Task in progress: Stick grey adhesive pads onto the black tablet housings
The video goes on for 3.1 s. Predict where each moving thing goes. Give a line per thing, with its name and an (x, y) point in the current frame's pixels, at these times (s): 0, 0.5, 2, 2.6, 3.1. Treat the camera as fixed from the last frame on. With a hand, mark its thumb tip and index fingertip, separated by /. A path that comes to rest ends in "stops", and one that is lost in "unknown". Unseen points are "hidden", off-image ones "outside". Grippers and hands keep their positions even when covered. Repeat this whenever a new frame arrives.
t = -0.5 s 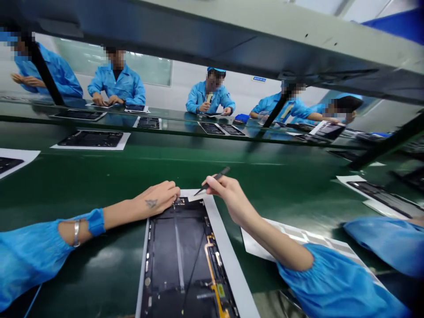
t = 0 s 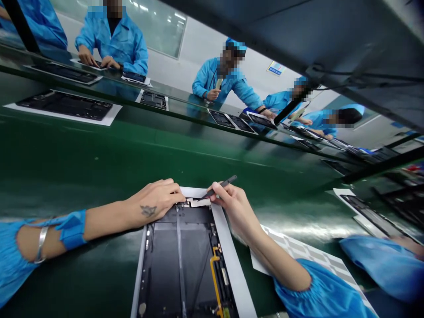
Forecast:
black tweezers: (218, 188) (220, 189) (223, 190) (212, 201) (229, 193)
left hand: (174, 198)/(183, 205) (172, 198)/(182, 204) (173, 200)/(187, 203) (173, 199)/(184, 203) (176, 204)/(192, 205)
right hand: (212, 182)/(213, 199) (213, 184)/(210, 194) (212, 187)/(208, 196) (202, 199)/(195, 201) (224, 186)/(218, 194)

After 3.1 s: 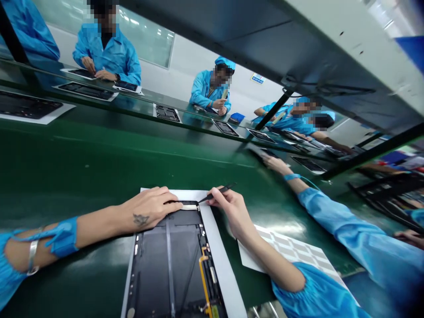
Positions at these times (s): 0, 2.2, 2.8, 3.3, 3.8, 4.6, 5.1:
black tablet housing on white sheet: (172, 265) (173, 274) (174, 273) (173, 268) (174, 267) (170, 268) (172, 274)
black tweezers: (215, 194) hidden (193, 207) (227, 194) (216, 227) (236, 190) (214, 199)
left hand: (167, 207)/(182, 208) (162, 208)/(170, 212) (164, 211)/(172, 213) (170, 208)/(172, 210) (172, 208)/(173, 210) (192, 204)/(194, 210) (188, 197)/(187, 202)
right hand: (210, 187)/(206, 195) (182, 205)/(181, 210) (201, 208)/(191, 213) (217, 191)/(208, 193) (205, 227)/(197, 219) (226, 186)/(218, 187) (206, 197)/(206, 205)

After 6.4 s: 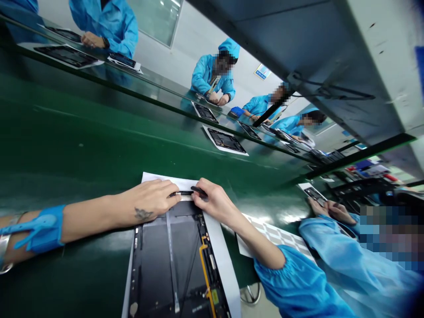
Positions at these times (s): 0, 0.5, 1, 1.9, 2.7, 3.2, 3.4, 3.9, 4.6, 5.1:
black tablet housing on white sheet: (172, 261) (173, 260) (173, 261) (175, 261) (173, 263) (172, 259) (172, 258) (177, 255) (186, 248) (174, 190)
black tweezers: (196, 191) (197, 190) (204, 183) (211, 187) (180, 197) (196, 190) (194, 197) (221, 187) (222, 185) (237, 178)
left hand: (168, 202)/(177, 201) (168, 201)/(178, 200) (166, 200)/(178, 199) (167, 197)/(176, 199) (166, 197)/(168, 203) (166, 197)/(173, 201) (166, 197)/(174, 200) (171, 192)/(184, 198) (170, 187)/(183, 186) (143, 122)/(139, 127)
right hand: (195, 195)/(199, 198) (195, 193)/(200, 198) (196, 189)/(200, 188) (205, 187)/(199, 189) (184, 195)/(182, 200) (199, 188)/(193, 193) (198, 200)/(187, 201) (212, 183)/(206, 188) (214, 180)/(207, 184) (230, 172)/(219, 168)

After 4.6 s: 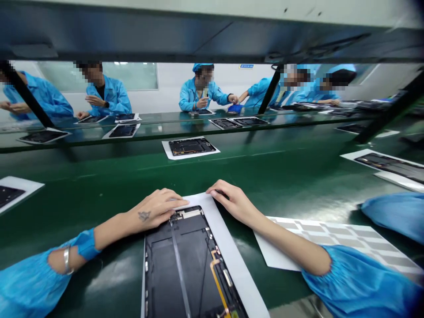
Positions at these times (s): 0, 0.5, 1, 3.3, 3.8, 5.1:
black tablet housing on white sheet: (185, 265) (170, 211) (111, 155) (46, 173) stops
black tablet housing on white sheet: (191, 147) (191, 147) (191, 147) hidden (183, 254) (188, 284)
black tweezers: (221, 193) (232, 183) (224, 183) (336, 216) (325, 222) (379, 210)
left hand: (174, 209)/(186, 205) (140, 163)/(139, 168) (113, 142)/(108, 138) unknown
right hand: (211, 191)/(207, 197) (221, 179)/(212, 179) (217, 178)/(210, 175) (329, 210)/(313, 212) (317, 220)/(305, 225) (361, 200)/(335, 207)

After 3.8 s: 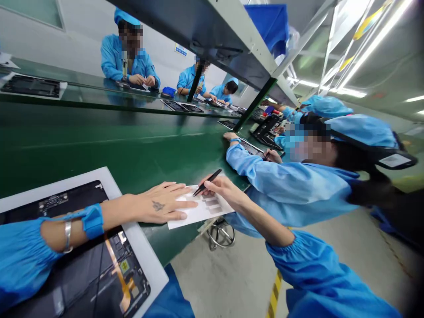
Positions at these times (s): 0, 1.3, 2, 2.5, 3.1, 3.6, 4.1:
black tablet housing on white sheet: (79, 256) (84, 289) (98, 265) (94, 269) stops
black tweezers: (207, 183) (226, 168) (99, 168) (96, 170) (98, 170) (99, 169) (95, 176)
grey adhesive pad: hidden (199, 181) (84, 196) stops
left hand: (185, 219)/(197, 206) (121, 181)/(123, 179) (51, 209)/(72, 207) (52, 208)/(72, 209) (50, 208)/(70, 209) (50, 210)/(76, 205) (49, 211)/(76, 206)
right hand: (203, 182)/(199, 188) (218, 163)/(210, 171) (84, 168)/(101, 181) (79, 170)/(101, 183) (80, 170)/(101, 184) (82, 170)/(101, 184) (81, 178)/(88, 187)

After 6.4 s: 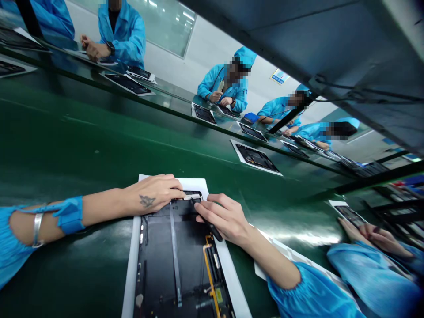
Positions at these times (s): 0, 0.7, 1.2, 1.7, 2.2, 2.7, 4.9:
black tablet housing on white sheet: (179, 258) (177, 255) (177, 255) (177, 255) (176, 257) (178, 257) (131, 110)
black tweezers: (208, 222) (210, 223) (222, 186) (226, 183) (187, 193) (198, 194) (218, 185)
left hand: (172, 195)/(184, 199) (173, 195)/(184, 200) (171, 194)/(185, 200) (179, 193)/(198, 199) (169, 194)/(177, 199) (170, 194)/(182, 199) (157, 113)/(166, 104)
right hand: (197, 216)/(189, 211) (199, 215)/(193, 211) (217, 183)/(213, 190) (220, 182)/(213, 185) (188, 195)/(185, 199) (201, 196)/(200, 200) (218, 179)/(213, 187)

